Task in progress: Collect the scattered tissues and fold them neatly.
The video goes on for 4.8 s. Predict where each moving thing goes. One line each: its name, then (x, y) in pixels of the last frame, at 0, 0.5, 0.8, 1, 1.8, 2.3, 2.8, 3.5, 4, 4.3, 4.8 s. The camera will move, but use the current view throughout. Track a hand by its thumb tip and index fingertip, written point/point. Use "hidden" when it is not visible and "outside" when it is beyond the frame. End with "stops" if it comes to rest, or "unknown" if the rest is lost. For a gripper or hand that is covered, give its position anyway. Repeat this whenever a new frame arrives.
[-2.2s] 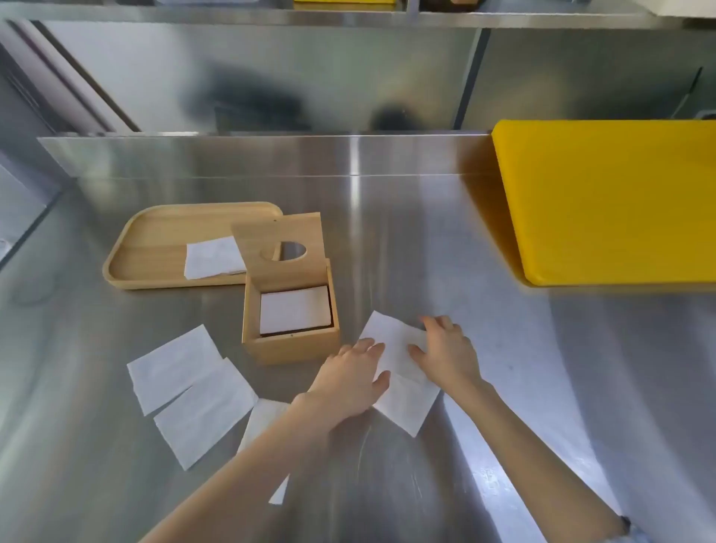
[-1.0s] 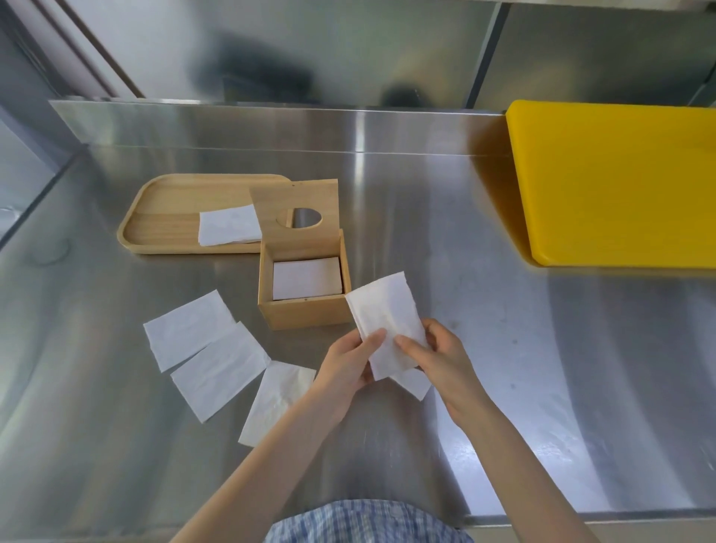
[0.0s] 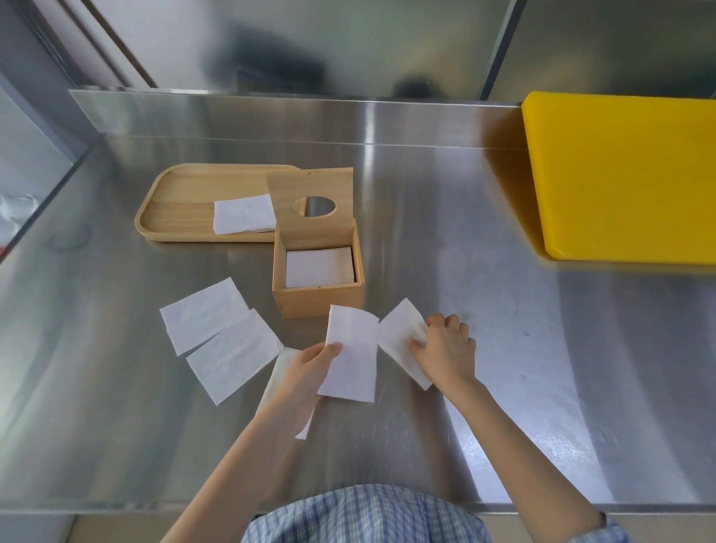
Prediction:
white tissue: (350, 353) (350, 356) (343, 374) hidden hidden hidden hidden hidden hidden hidden hidden
white tissue: (405, 339) (407, 327) (369, 329) (367, 350) (317, 359) (248, 365) (224, 357) hidden hidden hidden hidden
white tissue: (280, 383) (280, 383) (280, 383) (280, 383) (280, 383) (294, 394) (293, 388) (222, 358) (214, 357) (206, 359) (193, 364)
white tissue: (234, 356) (234, 356) (234, 356) (234, 356) (234, 356) (234, 356) (234, 356) hidden hidden hidden (273, 340)
left hand: (339, 341)/(351, 345) (336, 350)/(351, 354) (340, 344)/(361, 342) (338, 341)/(362, 343) (291, 357)/(305, 353) (218, 360)/(241, 353) (197, 352)/(219, 354) (193, 351)/(216, 340) (183, 350)/(209, 343) (182, 354)/(202, 346) (177, 357)/(188, 350)
right hand: (416, 338)/(431, 327) (418, 322)/(422, 329) (379, 328)/(375, 316) (375, 345)/(375, 333) (340, 341)/(337, 344) (300, 371)/(320, 343) (305, 367)/(307, 357) (218, 331)/(222, 324) (213, 329)/(226, 323) (204, 330)/(219, 322) (262, 346)/(288, 329)

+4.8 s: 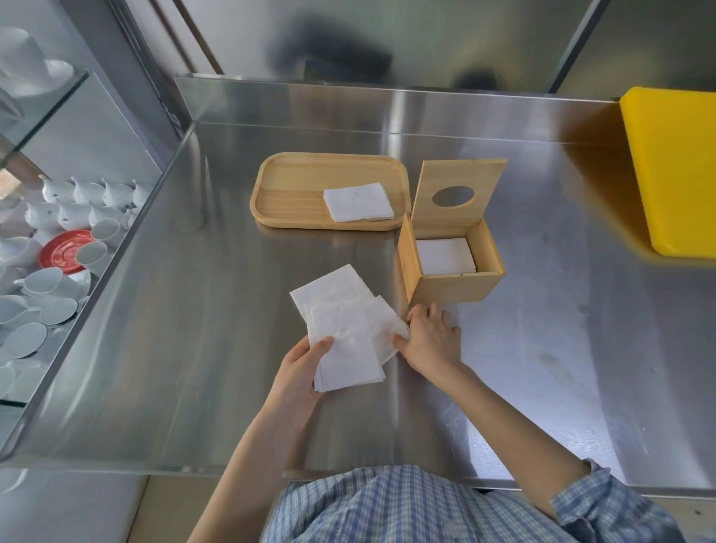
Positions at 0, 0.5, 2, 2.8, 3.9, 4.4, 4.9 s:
white tissue: (384, 326) (389, 326) (360, 342) (322, 342) (324, 334) hidden hidden
white tissue: (329, 290) (329, 290) (329, 290) (333, 291) (366, 275) (360, 335) (366, 341)
left hand: (333, 337)/(346, 331) (326, 340)/(338, 330) (330, 324)/(355, 317) (303, 335)/(315, 323) (306, 330)/(320, 319) (341, 329)/(361, 321) (331, 318)/(360, 318)
right hand: (394, 330)/(413, 315) (405, 318)/(404, 312) (367, 307)/(367, 307) (351, 290)/(366, 285) (377, 261)/(374, 256) (367, 307)/(361, 298) (373, 310)/(372, 304)

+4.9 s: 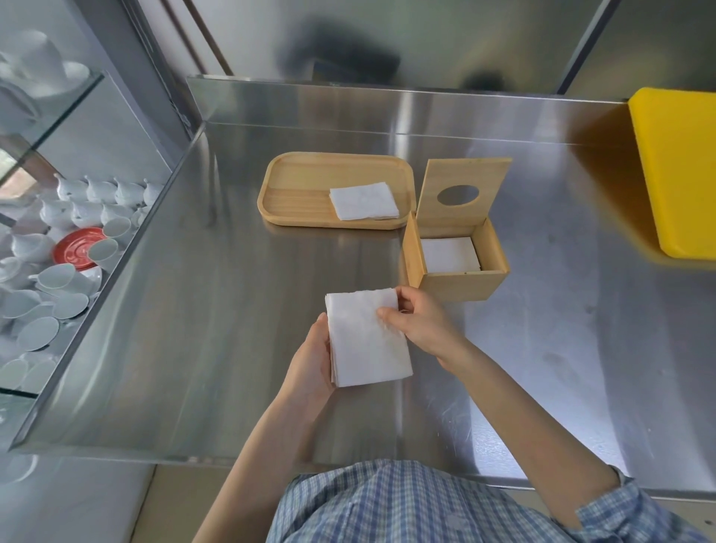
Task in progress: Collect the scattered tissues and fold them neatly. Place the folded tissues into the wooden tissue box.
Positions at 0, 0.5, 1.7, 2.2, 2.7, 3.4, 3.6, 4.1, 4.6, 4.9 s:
white tissue: (369, 337) (366, 335) (375, 316) (433, 314) (474, 274) (454, 249) (451, 251) (453, 251) (448, 250) (451, 246)
left hand: (335, 313)/(363, 313) (353, 331)/(368, 322) (342, 305)/(352, 302) (392, 306)/(399, 305) (429, 266)/(431, 269) (424, 237)/(420, 235) (419, 242)/(417, 235) (439, 230)/(425, 224) (451, 260)/(422, 261) (447, 253)/(428, 258)
right hand: (377, 306)/(375, 300) (379, 302)/(380, 299) (402, 320)/(399, 313) (463, 307)/(462, 300) (500, 267)/(519, 263) (483, 239)/(478, 235) (477, 243)/(473, 235) (472, 241)/(475, 230) (471, 257)/(467, 269) (462, 253)/(462, 260)

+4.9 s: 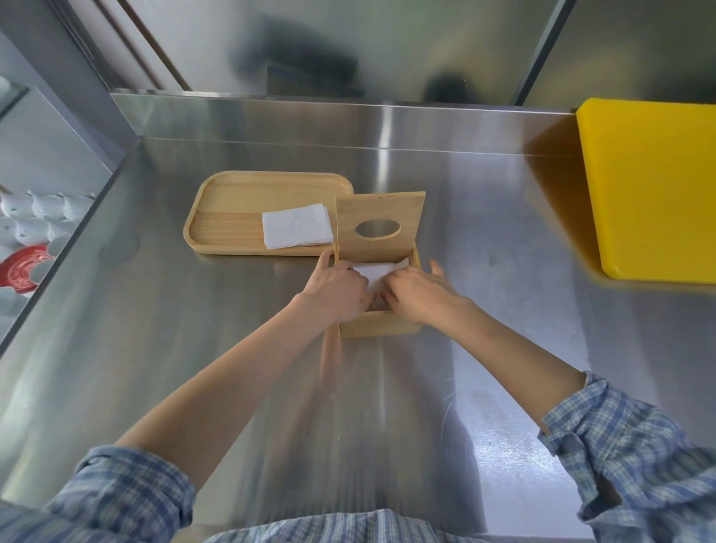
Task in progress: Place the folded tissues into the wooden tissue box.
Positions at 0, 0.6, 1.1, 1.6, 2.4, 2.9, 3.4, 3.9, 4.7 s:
stack of folded white tissues: (296, 226) (296, 226) (296, 226) (289, 225) (302, 232) (299, 231) (274, 216) (302, 265) (375, 295)
left hand: (372, 288)/(358, 290) (302, 285)/(298, 263) (255, 271)/(252, 246) (248, 237)/(240, 220) (278, 231)/(260, 234) (274, 232)/(265, 231) (238, 215)/(237, 220) (256, 262)/(279, 259) (337, 287)/(346, 291)
right hand: (387, 287)/(392, 291) (338, 290)/(337, 261) (294, 274)/(296, 246) (281, 231)/(294, 218) (304, 235)/(332, 216) (301, 234)/(324, 216) (278, 207)/(288, 197) (311, 267)/(327, 252) (407, 285)/(411, 289)

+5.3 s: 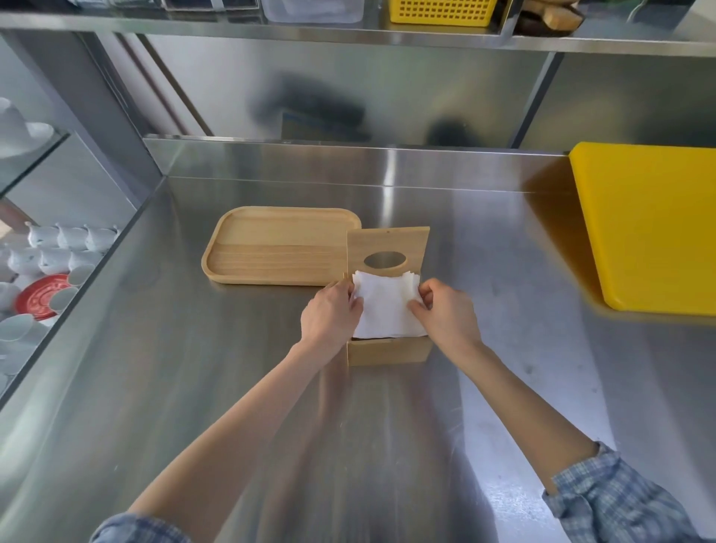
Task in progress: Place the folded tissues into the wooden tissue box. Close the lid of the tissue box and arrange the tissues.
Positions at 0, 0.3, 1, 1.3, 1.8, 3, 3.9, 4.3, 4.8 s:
stack of folded white tissues: (387, 305) (386, 305) (384, 310) (382, 309) (383, 307) (383, 324) stops
wooden tissue box lid with oval hole: (385, 259) (385, 259) (385, 259) (385, 259) (385, 259) (386, 260) (387, 295) (386, 303) (385, 305)
left hand: (353, 293)/(349, 300) (354, 292)/(354, 287) (364, 303)/(357, 284) (372, 308)/(371, 301) (381, 316)/(367, 309) (353, 238)/(351, 218) (355, 315)/(356, 311) (354, 333)/(354, 324) (353, 337)/(355, 329)
right hand: (414, 300)/(418, 301) (410, 303)/(413, 302) (409, 307)/(410, 292) (401, 311)/(396, 306) (394, 317)/(399, 325) (431, 240)/(423, 219) (431, 320)/(422, 314) (427, 338)/(417, 332) (427, 340)/(414, 335)

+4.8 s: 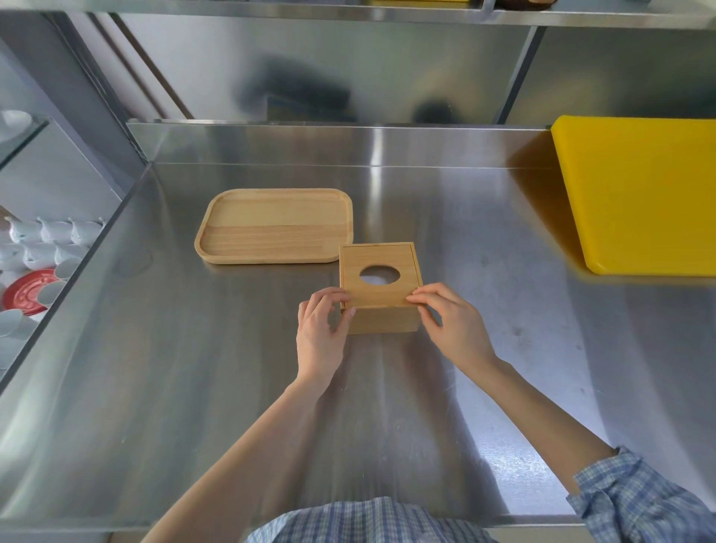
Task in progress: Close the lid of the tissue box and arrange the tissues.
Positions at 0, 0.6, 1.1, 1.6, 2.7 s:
stack of folded white tissues: (378, 279) hidden hidden (365, 266) (368, 262)
left hand: (350, 305)/(351, 297) (346, 276)/(328, 270) (348, 271)/(335, 265) (347, 270)/(339, 264) (343, 267)/(342, 262)
right hand: (421, 304)/(408, 301) (383, 266)/(376, 265) (372, 277)/(376, 280) (369, 268)/(370, 272) (392, 249)/(386, 243)

